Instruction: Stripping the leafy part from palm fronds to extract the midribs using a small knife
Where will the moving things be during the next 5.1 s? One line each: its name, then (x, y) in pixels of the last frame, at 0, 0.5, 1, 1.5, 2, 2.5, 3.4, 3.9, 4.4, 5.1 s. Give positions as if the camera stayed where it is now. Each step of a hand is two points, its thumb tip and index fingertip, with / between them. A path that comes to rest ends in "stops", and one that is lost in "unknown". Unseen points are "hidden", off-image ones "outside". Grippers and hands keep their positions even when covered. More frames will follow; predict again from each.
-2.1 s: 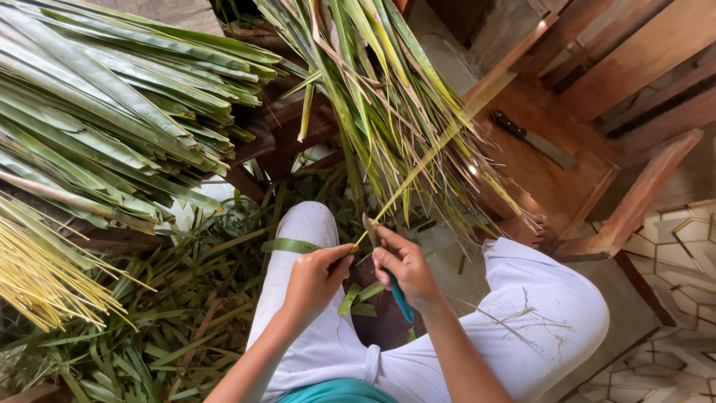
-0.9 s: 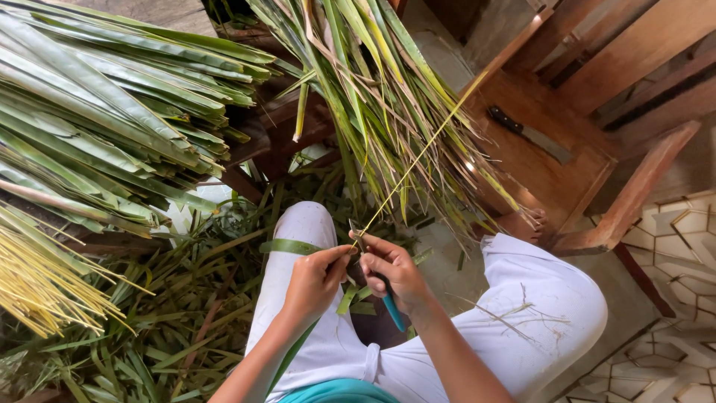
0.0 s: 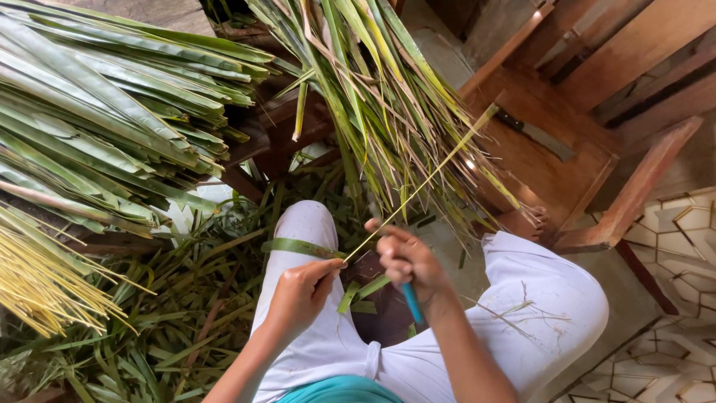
small knife with blue handle: (398, 266) (380, 278) (427, 248) (414, 256) (416, 259) (371, 287) (389, 265) (406, 262) (389, 269) (426, 245)
palm leaflet with thin yellow midrib: (394, 214) (394, 195) (400, 216) (399, 213) (394, 217) (390, 196) (415, 175) (391, 216) (386, 214) (400, 210)
left hand: (330, 277)/(341, 265) (338, 271)/(349, 264) (326, 289)/(336, 280) (326, 282)/(338, 281) (327, 287)/(341, 290) (335, 271)/(341, 260) (344, 279)/(345, 254) (325, 277)/(335, 244) (329, 275)/(338, 239) (321, 281)/(327, 254)
right hand: (387, 246)/(371, 224) (367, 260)/(352, 235) (426, 215)/(415, 192) (412, 224)/(398, 202) (408, 226)/(396, 204) (359, 269)/(343, 243) (379, 244)/(368, 219) (396, 231)/(384, 212) (379, 244)/(371, 221) (425, 213)/(415, 190)

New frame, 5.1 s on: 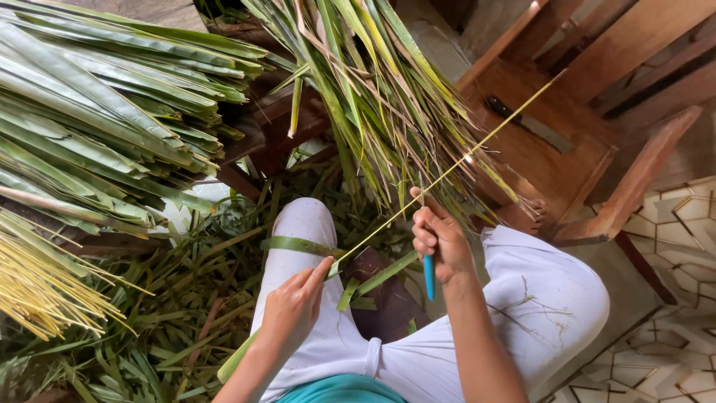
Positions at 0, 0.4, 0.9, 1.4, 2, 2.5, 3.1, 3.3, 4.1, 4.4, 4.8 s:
small knife with blue handle: (426, 245) (384, 276) (373, 286) (431, 245) (413, 261) (416, 251) (375, 295) (365, 296) (378, 265) (378, 268) (376, 273)
palm leaflet with thin yellow midrib: (401, 210) (404, 183) (405, 182) (393, 215) (384, 220) (363, 234) (229, 202) (266, 228) (349, 241) (357, 239) (357, 233)
left hand: (321, 282)/(328, 254) (337, 270)/(347, 268) (328, 276)/(337, 246) (311, 276)/(320, 254) (306, 272)/(319, 252) (320, 264)/(326, 255) (256, 225)/(271, 212) (270, 227)/(271, 223) (373, 292)/(377, 280) (351, 248)/(357, 245) (351, 244)/(356, 238)
right hand: (425, 213)/(415, 191) (371, 253)/(357, 231) (360, 266)/(345, 241) (431, 212)/(418, 190) (405, 228)/(393, 205) (413, 218)/(406, 195) (367, 297)/(346, 260) (352, 288)/(335, 251) (369, 249)/(361, 231) (369, 250)/(367, 229) (360, 253)/(359, 227)

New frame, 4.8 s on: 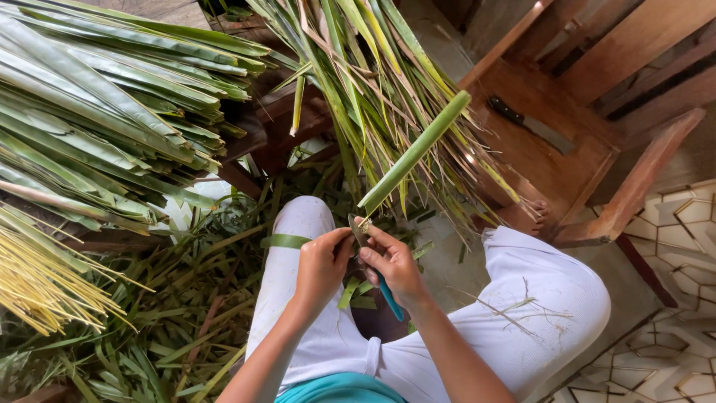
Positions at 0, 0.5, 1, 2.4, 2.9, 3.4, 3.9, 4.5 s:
small knife with blue handle: (375, 270) (379, 268) (403, 253) (424, 225) (401, 248) (388, 263) (411, 246) (417, 235)
palm leaflet with thin yellow midrib: (356, 229) (353, 232) (345, 261) (335, 265) (355, 253) (353, 245) (340, 284) (337, 296)
left hand: (350, 240)/(355, 234) (346, 245)/(351, 236) (335, 276)/(340, 260) (328, 285)/(334, 271) (350, 265)/(358, 256) (345, 258)/(358, 253) (325, 310)/(336, 301) (311, 339)/(320, 330)
right hand: (359, 249)/(358, 223) (366, 244)/(366, 224) (398, 222)/(393, 206) (423, 200)/(425, 176) (394, 220)/(391, 198) (376, 236)/(368, 213) (404, 215)/(397, 192) (414, 208)/(411, 184)

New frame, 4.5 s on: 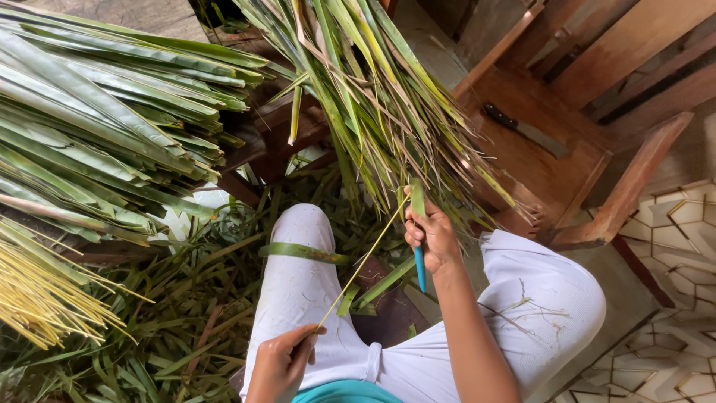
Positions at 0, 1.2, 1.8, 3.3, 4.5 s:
small knife with blue handle: (416, 238) (382, 275) (386, 269) (376, 277) (399, 258)
palm leaflet with thin yellow midrib: (338, 300) (365, 227) (352, 247) (349, 242) (348, 262)
left hand: (312, 343)/(322, 334) (355, 244)/(363, 242) (344, 265)/(354, 265) (331, 268)/(338, 258) (336, 278)/(345, 268)
right hand: (413, 212)/(409, 188) (372, 255)/(364, 242) (376, 248)/(363, 230) (361, 256)/(347, 231) (391, 227)/(379, 205)

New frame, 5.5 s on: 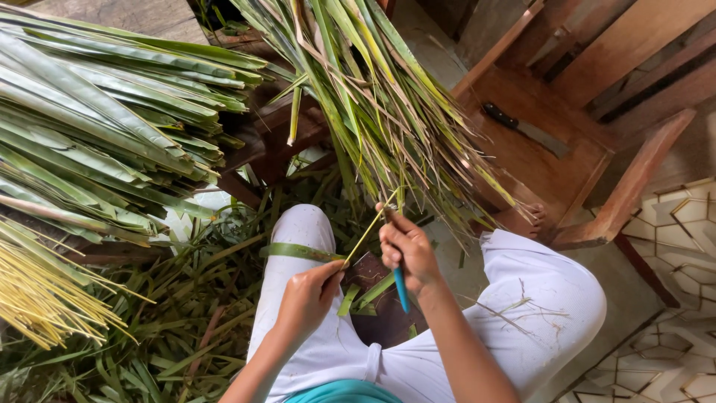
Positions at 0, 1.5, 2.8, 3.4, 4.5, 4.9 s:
small knife with blue handle: (395, 261) (400, 257) (402, 260) (371, 286) (388, 276) (402, 256)
palm leaflet with thin yellow midrib: (347, 260) (333, 261) (336, 264) (347, 240) (339, 257) (337, 268)
left hand: (339, 276)/(347, 264) (324, 280)/(330, 269) (324, 283)/(331, 271) (333, 267)/(340, 256) (325, 284)/(336, 275) (316, 297)/(329, 289)
right hand: (385, 226)/(378, 204) (388, 227)/(379, 204) (392, 222)/(381, 200) (358, 262)/(347, 237) (370, 249)/(357, 223) (395, 224)/(385, 199)

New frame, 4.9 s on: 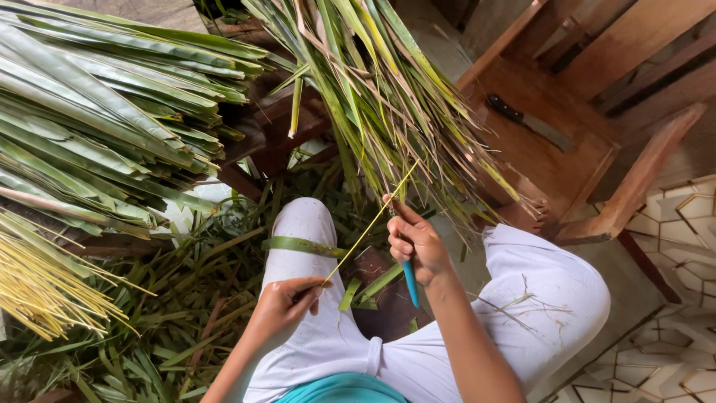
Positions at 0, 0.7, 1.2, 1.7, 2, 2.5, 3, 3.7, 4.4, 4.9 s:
small knife with blue handle: (403, 254) (405, 251) (398, 255) (391, 258) (387, 259) (385, 266) (382, 266) (382, 263) (373, 269) (376, 278)
palm leaflet with thin yellow midrib: (338, 266) (341, 263) (198, 274) (18, 281) hidden hidden hidden hidden hidden hidden
long green palm leaflet: hidden hidden hidden outside outside outside outside outside (200, 124) (399, 121)
left hand: (317, 295)/(330, 287) (328, 283)/(339, 270) (257, 283)/(256, 276) (101, 292)/(105, 279) (84, 304)/(83, 299) (80, 284)/(62, 269) (82, 296)/(92, 282) (56, 264)/(47, 255) (253, 241)/(254, 223) (347, 251)/(352, 251)
right hand: (397, 222)/(387, 197) (398, 218)/(389, 193) (389, 228)/(378, 204) (377, 233)/(366, 212) (371, 235)/(360, 214) (369, 241)/(358, 221) (368, 241)/(357, 220) (368, 239)/(357, 217) (363, 250)/(348, 223) (361, 261)/(353, 233)

